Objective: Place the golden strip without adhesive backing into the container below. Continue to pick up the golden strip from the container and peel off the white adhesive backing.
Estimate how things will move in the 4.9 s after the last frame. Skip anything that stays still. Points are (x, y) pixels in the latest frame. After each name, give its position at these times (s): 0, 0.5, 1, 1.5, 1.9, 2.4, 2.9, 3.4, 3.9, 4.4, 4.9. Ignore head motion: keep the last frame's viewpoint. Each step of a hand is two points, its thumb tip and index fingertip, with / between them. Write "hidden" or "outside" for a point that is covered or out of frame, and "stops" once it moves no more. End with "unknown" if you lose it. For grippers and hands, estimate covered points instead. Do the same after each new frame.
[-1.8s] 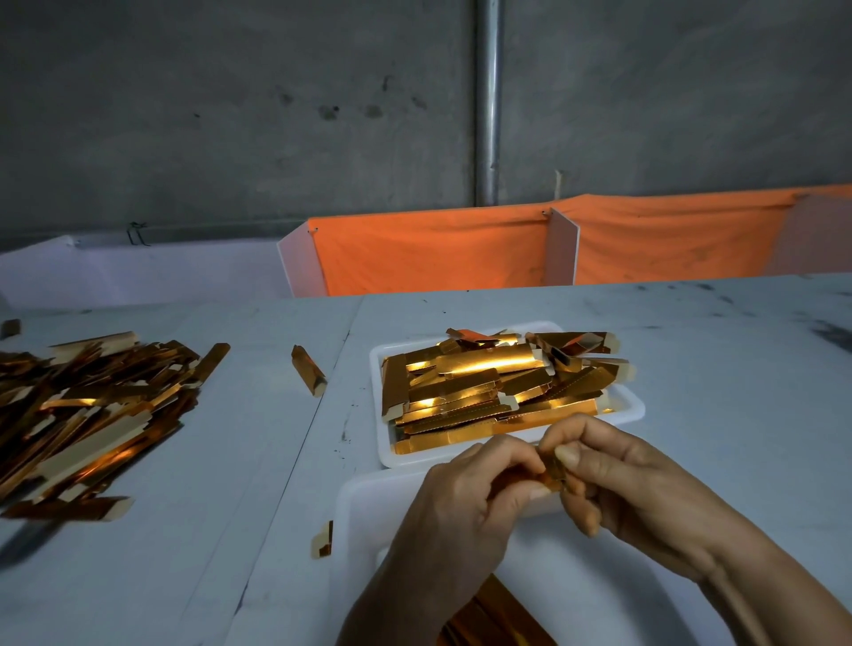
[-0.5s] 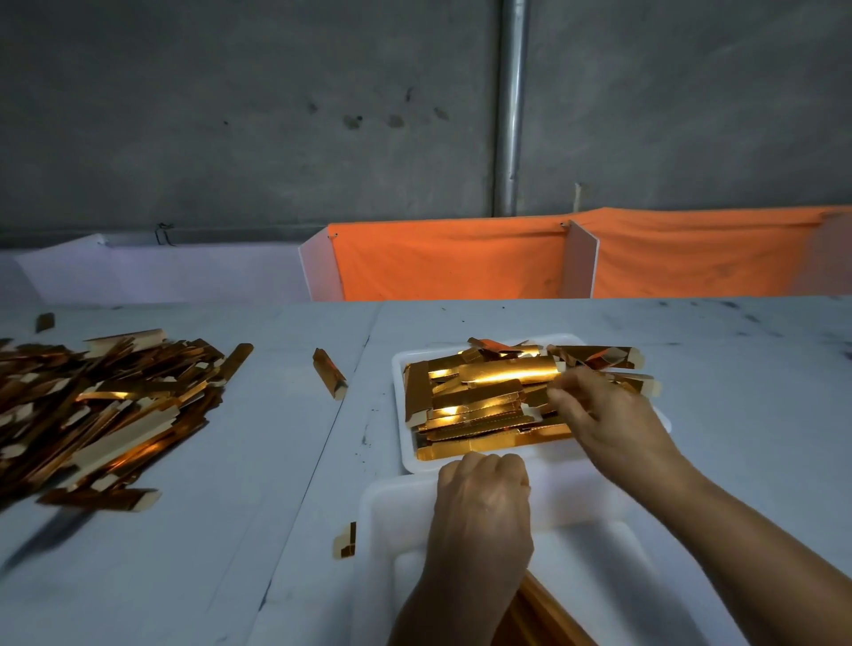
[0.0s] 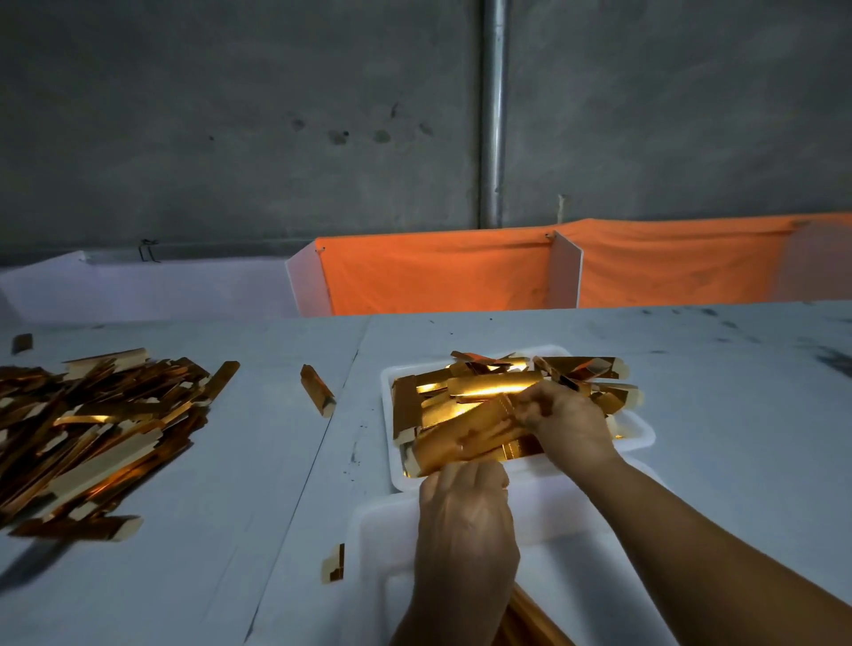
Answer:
golden foil strip: (482, 440) (544, 429) (531, 496) (525, 455) (526, 480) (532, 487) (529, 490) (516, 483) (526, 491) (536, 492) (528, 505)
golden foil strip with white tab: (466, 432) (549, 396) (538, 467) (553, 414) (553, 422) stops
left hand: (511, 512)/(513, 495) (509, 499)/(487, 436) (532, 476)/(522, 434) (522, 453)/(499, 414) (547, 468)/(508, 421) (543, 480)/(546, 439) (547, 485)/(548, 456) (551, 526)/(536, 452) (561, 496)/(542, 430) (559, 567)/(545, 488) (518, 462)/(560, 496)
right hand: (525, 406)/(517, 401) (614, 417)/(602, 403) (572, 463)/(555, 456) (599, 416)/(599, 398) (554, 454)/(527, 438) (560, 448)/(552, 468) (562, 459)/(550, 470) (569, 470)/(549, 462) (565, 483)/(545, 475) (565, 474)/(548, 477) (571, 440)/(541, 436)

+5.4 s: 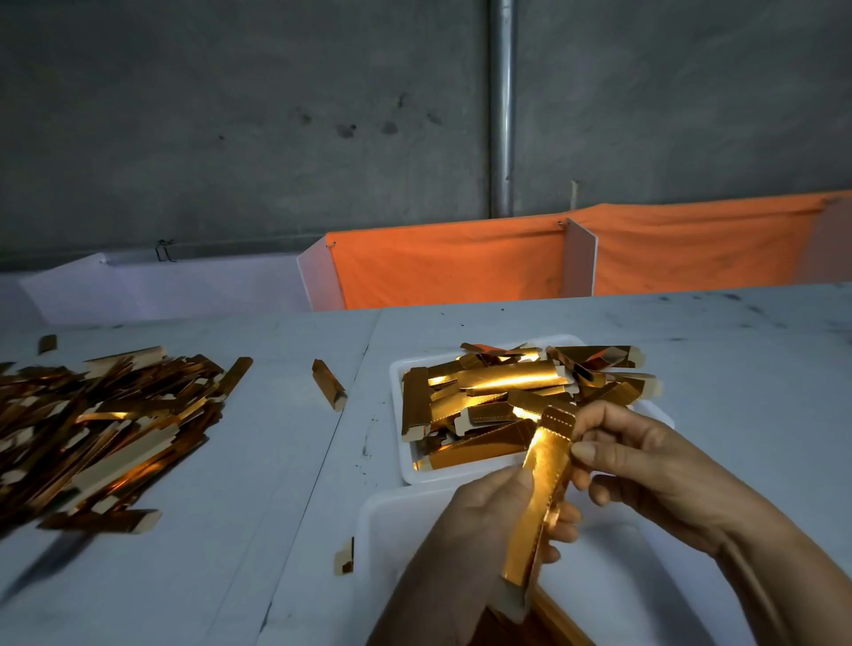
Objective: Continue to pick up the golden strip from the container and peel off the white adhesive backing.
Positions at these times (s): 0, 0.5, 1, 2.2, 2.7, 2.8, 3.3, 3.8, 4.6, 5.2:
golden foil strip: (537, 506) (537, 481) (535, 482) (558, 505) (548, 495) (551, 500) (553, 493) (544, 481) (542, 472) (534, 480)
left hand: (525, 464)/(553, 473) (513, 454)/(515, 412) (578, 502)/(529, 414) (591, 561)/(556, 460) (565, 507)/(542, 426) (566, 512)/(548, 432) (577, 505)/(551, 426) (558, 488)/(539, 432) (538, 457)/(539, 423) (551, 489)/(536, 431)
right hand: (578, 458)/(566, 448) (568, 469)/(560, 457) (568, 483)/(558, 479) (560, 529)/(547, 519) (559, 532)/(534, 522) (555, 535)/(536, 528) (556, 517)/(541, 506) (563, 468)/(552, 475) (561, 453)/(551, 439) (556, 462)/(550, 465)

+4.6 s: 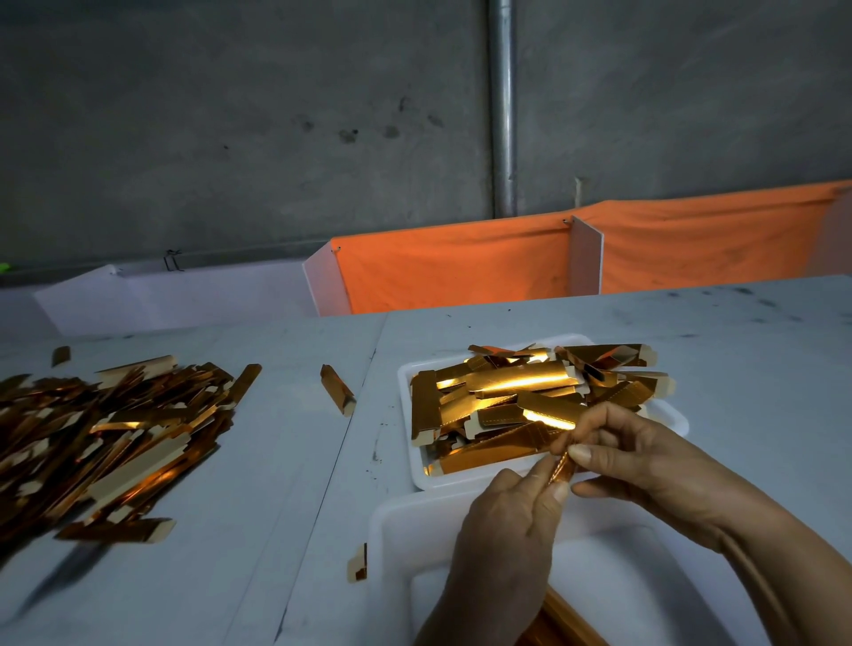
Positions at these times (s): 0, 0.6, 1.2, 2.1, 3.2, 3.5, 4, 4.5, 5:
golden foil strip: (555, 476) (547, 484) (556, 477) (551, 478) (544, 489) (543, 487) (545, 492) (549, 498) (555, 496)
left hand: (550, 460)/(551, 426) (565, 492)/(548, 434) (582, 491)/(567, 412) (565, 478)/(561, 448) (567, 489)/(569, 473) (568, 490)/(571, 472) (567, 493)/(569, 473) (568, 497)/(573, 480) (583, 508)/(582, 464)
right hand: (574, 456)/(563, 442) (570, 465)/(563, 469) (584, 440)/(580, 451) (587, 458)/(575, 446) (576, 457)/(559, 458) (581, 467)/(562, 466) (582, 469)/(570, 465) (579, 475)/(571, 472) (584, 455)/(578, 466)

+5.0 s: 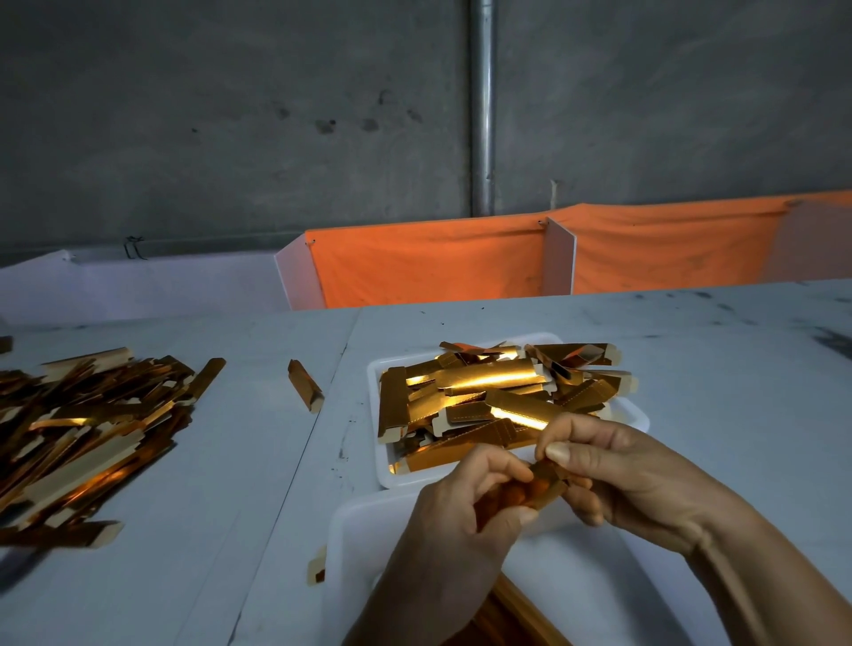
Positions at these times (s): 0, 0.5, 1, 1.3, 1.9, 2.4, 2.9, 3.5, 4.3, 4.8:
golden foil strip: (516, 494) (515, 492) (509, 461) (493, 468) (526, 479) (502, 478) (501, 474) (502, 483) (493, 479) (500, 487)
left hand: (543, 506)/(543, 461) (541, 511)/(544, 470) (515, 500)/(547, 456) (513, 458)/(475, 429) (532, 462)/(536, 443) (543, 482)/(525, 427) (527, 466)/(509, 408) (506, 454)/(527, 444) (528, 469)/(519, 419) (536, 483)/(532, 425)
right hand: (547, 453)/(540, 464) (563, 473)/(539, 463) (543, 487)/(501, 472) (505, 537)/(489, 504) (531, 435)/(519, 448) (532, 442)/(529, 443) (516, 468)/(513, 466) (519, 471)/(511, 471) (535, 452)/(522, 446) (537, 463)/(534, 456)

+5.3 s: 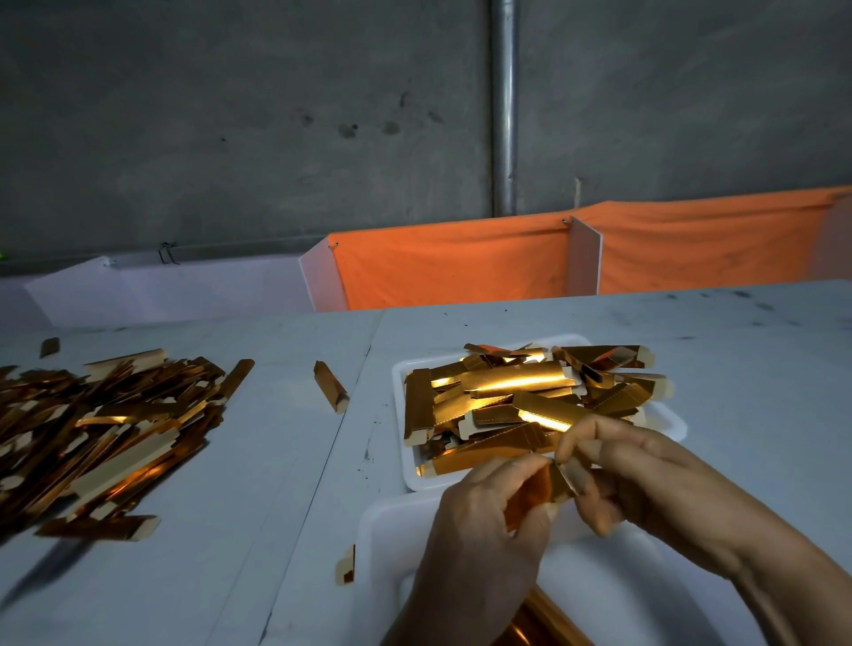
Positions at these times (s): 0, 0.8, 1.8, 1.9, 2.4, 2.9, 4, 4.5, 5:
golden foil strip: (530, 495) (547, 499) (528, 511) (531, 510) hidden hidden (519, 499) (497, 504) (492, 510)
left hand: (565, 489)/(557, 431) (574, 502)/(570, 436) (577, 508)/(584, 476) (574, 504)/(581, 475) (583, 506)/(583, 474) (583, 507)/(582, 478) (560, 487)/(542, 429) (561, 489)/(552, 426) (576, 536)/(564, 472)
right hand: (579, 446)/(550, 462) (562, 488)/(560, 477) (577, 501)/(566, 486) (574, 495)/(565, 487) (590, 467)/(555, 467) (590, 462)/(563, 472) (567, 460)/(559, 469) (550, 479)/(550, 474) (550, 478)/(545, 479)

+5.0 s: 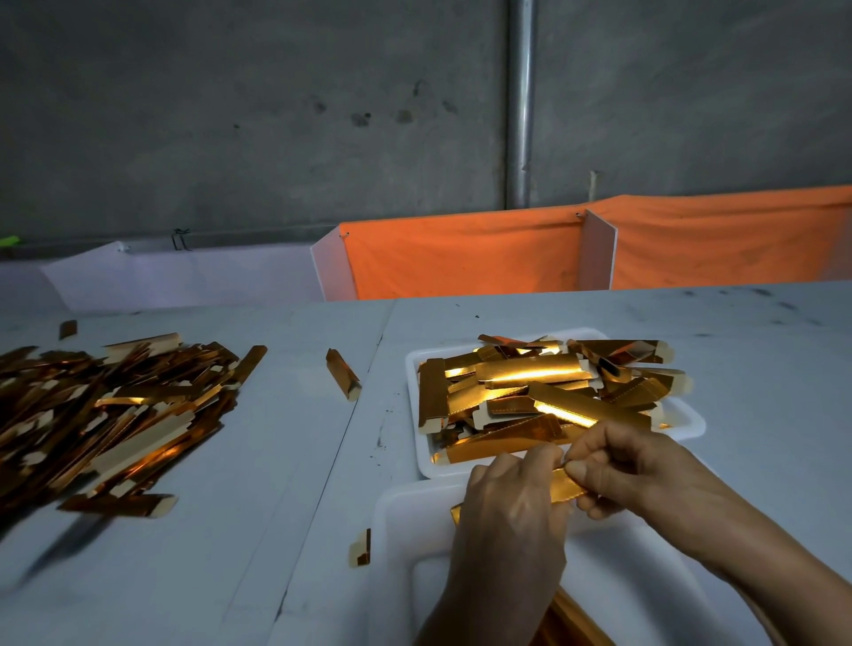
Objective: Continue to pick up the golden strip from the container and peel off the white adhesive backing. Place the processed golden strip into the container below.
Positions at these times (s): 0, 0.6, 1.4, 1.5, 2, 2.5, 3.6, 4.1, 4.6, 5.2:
golden foil strip: (532, 493) (594, 551) (589, 572) stops
golden foil strip with white tab: (588, 410) (588, 410) (588, 410) (591, 406) (586, 399) (559, 484) (582, 466) (575, 478) (581, 487) (578, 489)
deep white plastic container: (560, 574) (560, 574) (560, 574) (560, 574) (560, 574) (604, 585) stops
left hand: (593, 528)/(582, 464) (591, 538)/(584, 443) (547, 481)/(537, 428) (546, 481)/(538, 431) (542, 470)/(541, 425) (567, 459)/(565, 421) (606, 481)/(542, 396) (597, 486)/(557, 405) (592, 494)/(574, 424) (588, 508)/(566, 426)
right hand: (568, 469)/(562, 470) (597, 549)/(596, 545) (578, 436)/(588, 438) (588, 417)/(590, 387) (602, 406)/(595, 404) (552, 496)/(520, 489) (590, 455)/(594, 410) (572, 468)/(579, 448) (584, 469)/(592, 474) (580, 481)/(577, 486)

